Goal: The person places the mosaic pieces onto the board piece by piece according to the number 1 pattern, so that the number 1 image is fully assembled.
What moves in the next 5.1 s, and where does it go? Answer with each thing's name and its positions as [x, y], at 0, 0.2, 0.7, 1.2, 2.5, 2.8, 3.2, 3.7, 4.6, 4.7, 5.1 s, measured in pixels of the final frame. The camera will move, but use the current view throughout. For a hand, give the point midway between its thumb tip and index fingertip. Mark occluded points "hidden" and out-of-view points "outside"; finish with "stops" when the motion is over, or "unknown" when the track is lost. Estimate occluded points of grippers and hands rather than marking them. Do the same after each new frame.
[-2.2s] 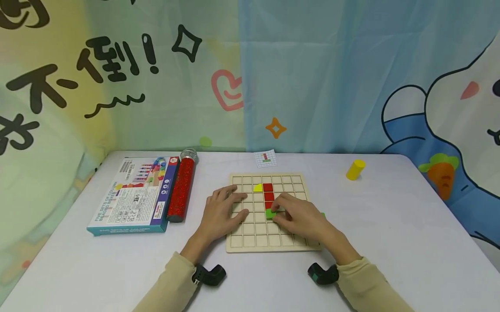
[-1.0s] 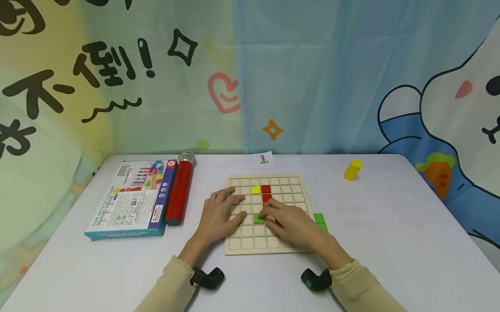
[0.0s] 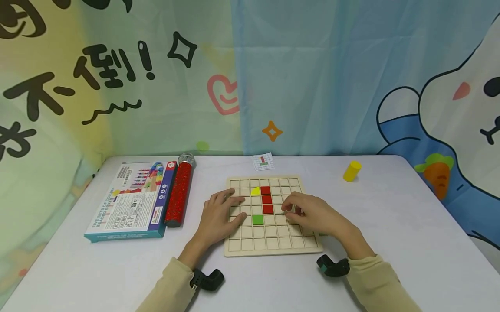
green square mosaic tile: [319, 219] [319, 219] [319, 219] [319, 220] [316, 211] [308, 211] [299, 212] [290, 212] [272, 219] stops
right hand: [290, 212] [298, 211] [316, 211] [322, 216] [320, 205] [311, 206] [304, 207] [295, 207] [278, 212] stops

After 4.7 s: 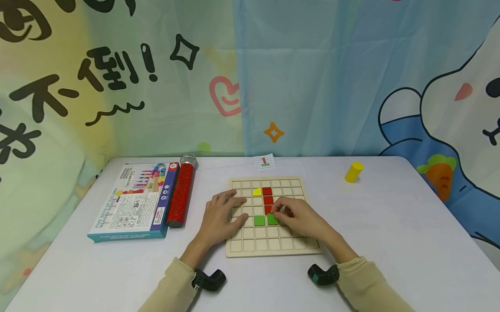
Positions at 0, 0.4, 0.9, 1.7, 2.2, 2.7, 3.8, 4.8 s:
green square mosaic tile: [324, 231] [324, 231] [324, 231] [324, 231] [324, 231] [324, 231] [323, 231] [317, 220]
right hand: [279, 213] [277, 213] [276, 215] [276, 217] [283, 212] [305, 208] [326, 229] [320, 220]

